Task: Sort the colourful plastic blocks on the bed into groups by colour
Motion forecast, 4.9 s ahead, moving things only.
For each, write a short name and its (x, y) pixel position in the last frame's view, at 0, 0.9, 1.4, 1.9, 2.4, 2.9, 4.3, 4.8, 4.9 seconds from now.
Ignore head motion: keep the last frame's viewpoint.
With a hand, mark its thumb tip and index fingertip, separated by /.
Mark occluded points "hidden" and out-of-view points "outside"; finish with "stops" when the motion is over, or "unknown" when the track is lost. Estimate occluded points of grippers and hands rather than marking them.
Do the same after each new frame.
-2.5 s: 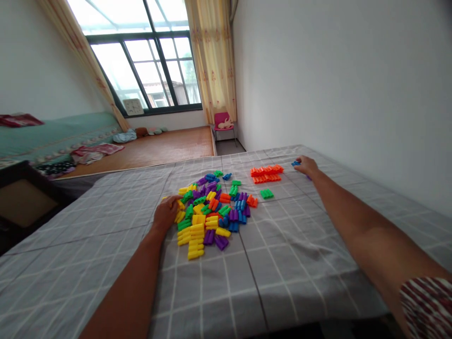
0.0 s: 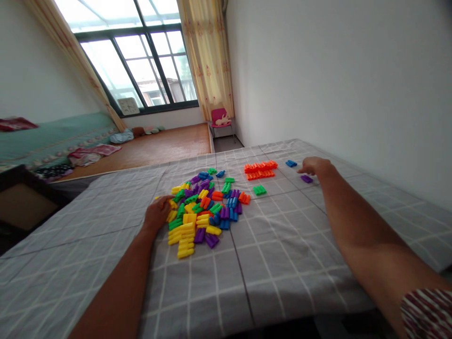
blue plastic block: (220, 174) (219, 176) (264, 152) (308, 164) (301, 163) (296, 164) hidden (297, 167) (298, 168)

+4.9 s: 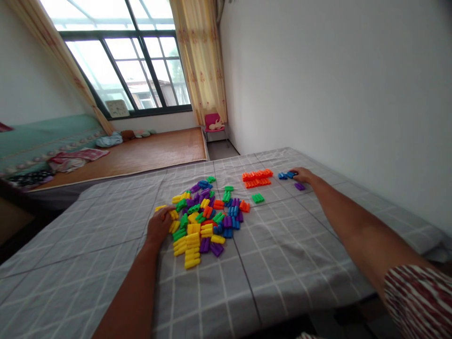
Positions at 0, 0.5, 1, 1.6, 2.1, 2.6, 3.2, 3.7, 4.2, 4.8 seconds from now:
yellow plastic block: (194, 229) (194, 229) (194, 229) (194, 229) (194, 229) (188, 237) (265, 183) (262, 191) (259, 198) (258, 197)
green plastic block: (258, 199) (258, 199) (258, 199) (258, 199) (258, 199) (258, 199) (258, 199) (257, 203) (260, 212) (258, 213)
right hand: (294, 178)/(288, 173) (272, 173)/(269, 171) (224, 216)/(218, 210) (213, 218)/(207, 217) (199, 214)/(194, 210) (185, 247)/(180, 237) (266, 183)/(261, 184) (258, 209)/(254, 201) (263, 202)/(257, 195) (259, 218)/(253, 210)

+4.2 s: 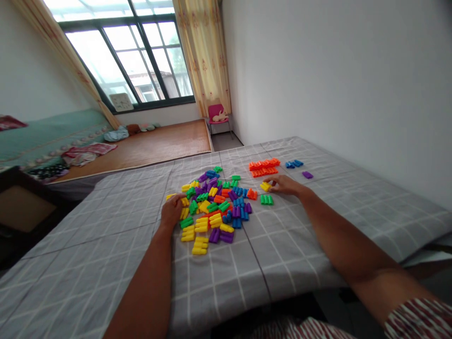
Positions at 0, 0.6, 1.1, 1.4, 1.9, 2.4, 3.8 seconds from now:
left hand: (179, 201)/(187, 196) (180, 201)/(187, 196) (180, 201)/(186, 196) (178, 199)/(184, 193) (191, 192)/(197, 191) (225, 195)/(231, 194) (213, 198)/(216, 200)
right hand: (270, 190)/(264, 183) (267, 205)/(261, 198) (271, 173)/(272, 170) (277, 169)/(279, 162) (282, 172)/(281, 165) (270, 187)/(267, 186) (270, 194)/(265, 183)

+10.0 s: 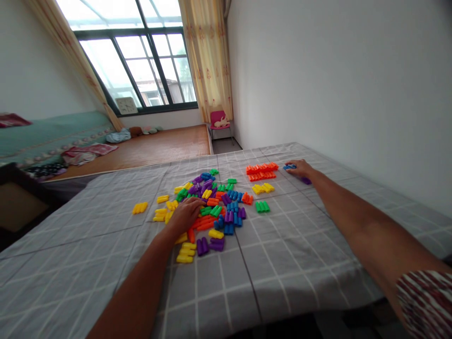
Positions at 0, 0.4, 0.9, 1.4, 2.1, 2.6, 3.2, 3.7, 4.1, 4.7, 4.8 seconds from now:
green plastic block: hidden hidden hidden hidden hidden (179, 187) (234, 176) (283, 202) (281, 200) (274, 195) (267, 193)
left hand: (201, 207)/(207, 206) (199, 206)/(207, 203) (180, 201)/(189, 196) (178, 205)/(183, 202) (164, 205)/(169, 194) (165, 194)/(171, 188) (177, 198)/(182, 194) (178, 199)/(182, 195) (188, 199)/(193, 196) (180, 201)/(182, 202) (180, 201)/(182, 202)
right hand: (286, 171)/(285, 166) (302, 176)/(304, 176) (253, 191)/(250, 188) (207, 189)/(206, 185) (181, 194)/(173, 189) (173, 189)/(172, 183) (231, 183)/(233, 175) (284, 209)/(277, 200) (286, 209)/(276, 199) (277, 201)/(271, 193) (270, 201)/(264, 192)

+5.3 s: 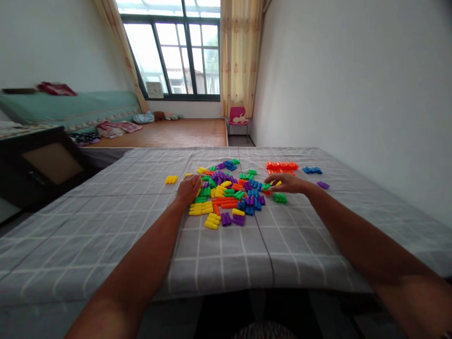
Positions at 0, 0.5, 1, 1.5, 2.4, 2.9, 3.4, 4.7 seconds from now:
green plastic block: (266, 186) (264, 192) (262, 192) (274, 152) (267, 158) stops
green plastic block: (236, 162) (236, 162) (236, 162) (236, 162) (236, 162) (236, 162) (234, 161) (267, 155)
right hand: (270, 192)/(265, 186) (284, 202)/(277, 195) (267, 201)/(261, 190) (275, 156)/(273, 152) (273, 186)/(272, 185) (255, 178)/(256, 180) (234, 165)/(230, 162) (267, 161)/(264, 155)

